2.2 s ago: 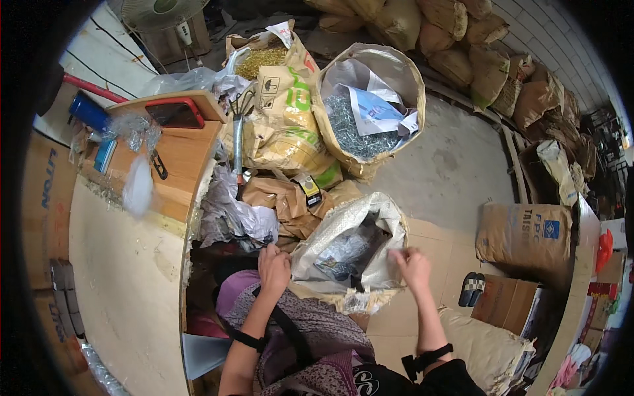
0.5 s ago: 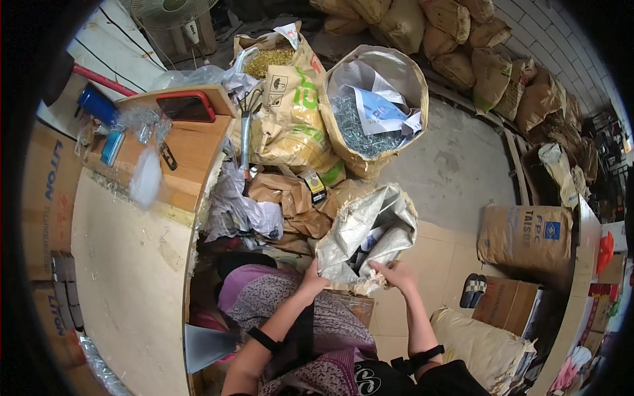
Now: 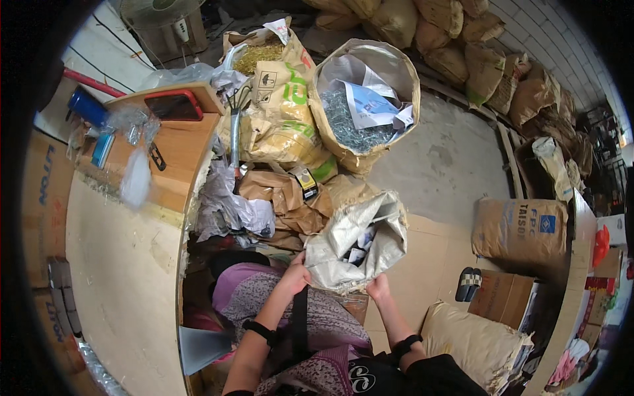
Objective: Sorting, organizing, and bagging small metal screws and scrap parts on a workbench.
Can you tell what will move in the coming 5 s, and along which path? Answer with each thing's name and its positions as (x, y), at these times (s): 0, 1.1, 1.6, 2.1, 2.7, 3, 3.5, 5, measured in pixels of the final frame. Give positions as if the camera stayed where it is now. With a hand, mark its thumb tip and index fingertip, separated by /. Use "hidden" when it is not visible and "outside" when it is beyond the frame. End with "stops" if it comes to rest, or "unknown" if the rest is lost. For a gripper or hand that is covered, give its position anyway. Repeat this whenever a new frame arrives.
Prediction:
white-lined woven sack: (357, 241) (352, 249) (352, 243) (341, 241) (345, 236) (347, 236) (344, 241) (347, 235)
crumpled newspaper sheet: (361, 247) (361, 247) (361, 247) (361, 247) (361, 247) (361, 247) (361, 247) (346, 228)
left hand: (309, 277)/(315, 251) (286, 251)/(296, 247) (294, 258)/(295, 246) (286, 236)/(297, 240) (284, 237)/(296, 241) (283, 236)/(296, 239) (278, 235)/(291, 236) (353, 277)/(357, 259)
right hand: (371, 267)/(367, 259) (404, 248)/(402, 246) (345, 225)/(351, 211) (338, 200)/(346, 203) (401, 203)/(394, 206) (410, 206)/(416, 210) (385, 263)/(379, 255) (359, 270)/(358, 268)

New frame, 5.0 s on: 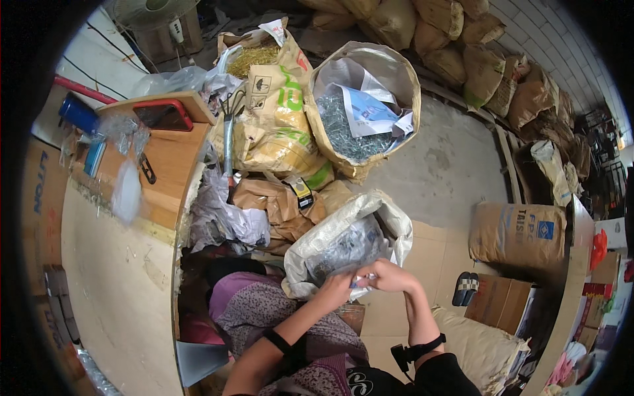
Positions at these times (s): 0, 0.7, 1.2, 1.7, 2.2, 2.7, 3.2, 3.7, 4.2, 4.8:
crumpled newspaper sheet: (352, 257) (357, 271) (359, 276) (358, 277) (361, 284) (361, 299) (359, 272) (344, 225) (361, 228) (376, 267)
left hand: (353, 288)/(358, 269) (354, 314)/(366, 309) (360, 311)/(369, 304) (366, 324)/(370, 318) (351, 334)/(355, 328) (352, 342)/(358, 334) (327, 273)/(329, 259) (309, 223)/(310, 219) (333, 244)/(334, 233) (394, 289)/(387, 277)
right hand: (360, 282)/(359, 280) (325, 268)/(325, 249) (342, 259)/(342, 253) (360, 262)/(359, 253) (366, 239)/(359, 240) (362, 257)/(349, 245) (379, 246)/(371, 235) (378, 259)/(376, 241) (409, 257)/(414, 226) (297, 361)/(284, 338)

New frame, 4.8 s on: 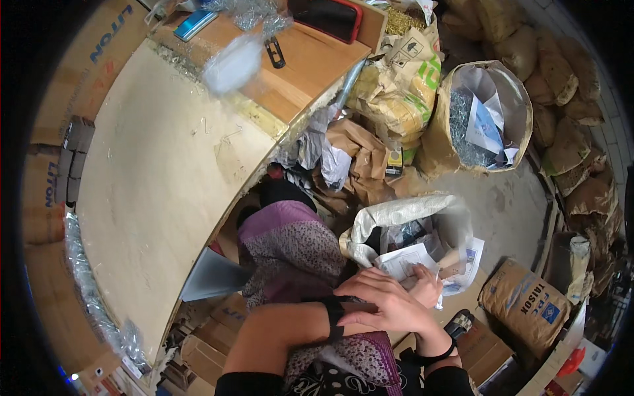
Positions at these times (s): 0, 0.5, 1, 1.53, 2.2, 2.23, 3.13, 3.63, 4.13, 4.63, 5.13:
crumpled newspaper sheet: (431, 261) (428, 262) (422, 260) (422, 260) (422, 260) (422, 260) (402, 188) (465, 222) (447, 224) (392, 189) (337, 91)
left hand: (432, 290)/(432, 276) (430, 295)/(424, 284) (430, 300)/(426, 289) (428, 301)/(426, 292) (414, 283)/(415, 277) (410, 279)/(412, 273) (384, 212)/(373, 178) (401, 254)/(410, 222) (425, 243)/(426, 199) (373, 184)/(383, 183) (324, 155)/(325, 132)
right hand: (343, 323)/(341, 293) (343, 293)/(339, 289) (337, 289)/(336, 283) (343, 312)/(336, 305) (359, 308)/(339, 293) (361, 300)/(342, 282) (435, 215)/(441, 218) (481, 238)/(486, 231) (436, 254)/(443, 239) (387, 249)/(429, 197) (334, 98)/(343, 75)

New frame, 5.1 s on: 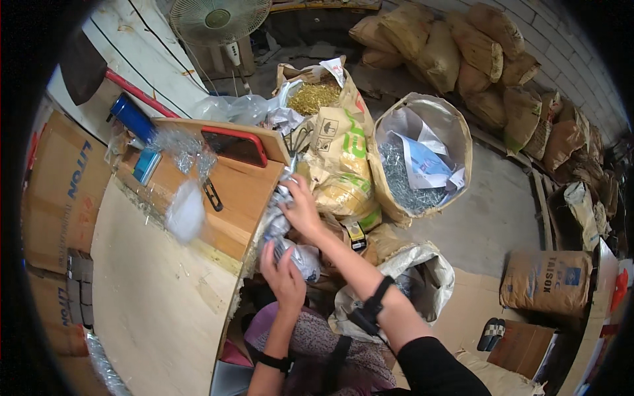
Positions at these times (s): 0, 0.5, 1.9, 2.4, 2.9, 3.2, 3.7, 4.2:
crumpled newspaper sheet: (280, 203) (293, 170) stops
tangled clump of silver metal pins: hidden (386, 298) (379, 293) (379, 292) (390, 293) (390, 295) (389, 298) (399, 290)
left hand: (289, 262)/(282, 244) (277, 207)/(271, 194) (350, 294)/(359, 280) (352, 295)/(362, 280) (358, 293)/(371, 276) (354, 292)/(367, 275) (350, 284)/(358, 260) (378, 324)/(384, 319)
right hand: (283, 205)/(283, 183) (387, 288)/(381, 286) (380, 301)/(388, 300) (384, 306)/(384, 298) (396, 302)/(400, 300) (411, 300)/(416, 295) (428, 313)/(432, 307) (437, 282)/(438, 276)

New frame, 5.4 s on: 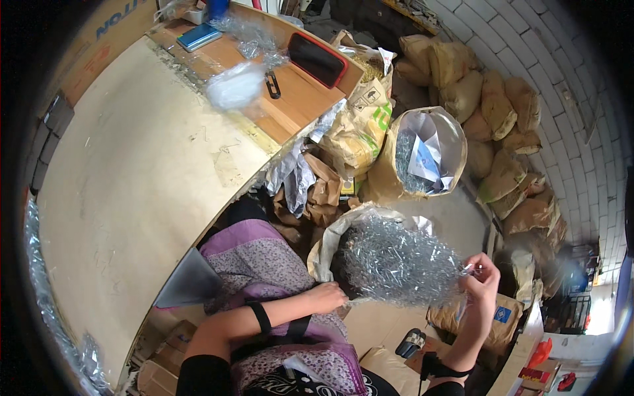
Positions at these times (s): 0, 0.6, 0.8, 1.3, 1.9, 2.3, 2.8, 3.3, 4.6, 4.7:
white-lined woven sack: (357, 247) (364, 258) stops
tangled clump of silver metal pins: (399, 262) (484, 273) (497, 274) (549, 264) (618, 205) hidden hidden (99, 102) (100, 107) (100, 107)
newspaper sheet with blue picture: (420, 226) (441, 182) (451, 176) (498, 147) (521, 67) (326, 19) hidden (123, 49) hidden outside
left hand: (334, 304)/(343, 300) (340, 278)/(340, 259) (341, 266)/(334, 235) (372, 257)/(363, 208) (389, 240)/(370, 196) (376, 238)/(358, 188) (255, 194)/(248, 160) (140, 225)/(139, 204) unknown
right hand: (464, 279)/(470, 271) (587, 272)/(591, 257) (605, 268)/(607, 254) unknown

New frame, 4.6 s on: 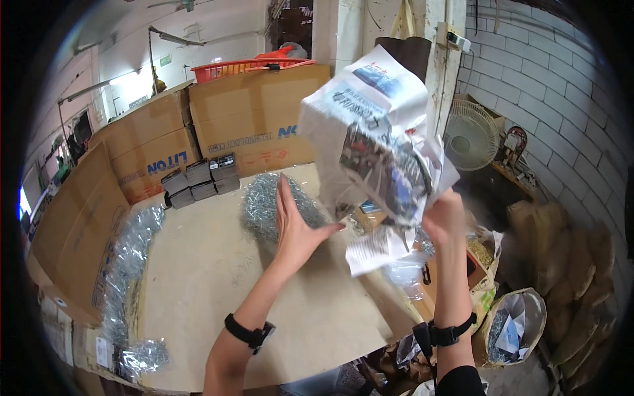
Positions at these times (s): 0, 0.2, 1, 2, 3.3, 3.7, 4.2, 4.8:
tangled clump of silver metal pins: (272, 206) (272, 206) (272, 206) (272, 206) (294, 230) (300, 236) (308, 239) (299, 243)
newspaper sheet with blue picture: (379, 153) (376, 176) (374, 287) hidden hidden hidden hidden hidden
left hand: (338, 222)/(288, 181) (345, 227)/(329, 209) (357, 280)/(353, 270) (364, 336)/(366, 331) (287, 250)/(278, 209) (271, 266)/(256, 229) (264, 245)/(252, 225) (247, 243)/(240, 226)
right hand: (433, 186)/(422, 159) (443, 207)/(435, 181) (385, 337)/(414, 276) (428, 292)/(440, 287) (344, 240)/(330, 210) (334, 236)/(323, 217) (339, 214)/(332, 198) (347, 220)/(333, 207)

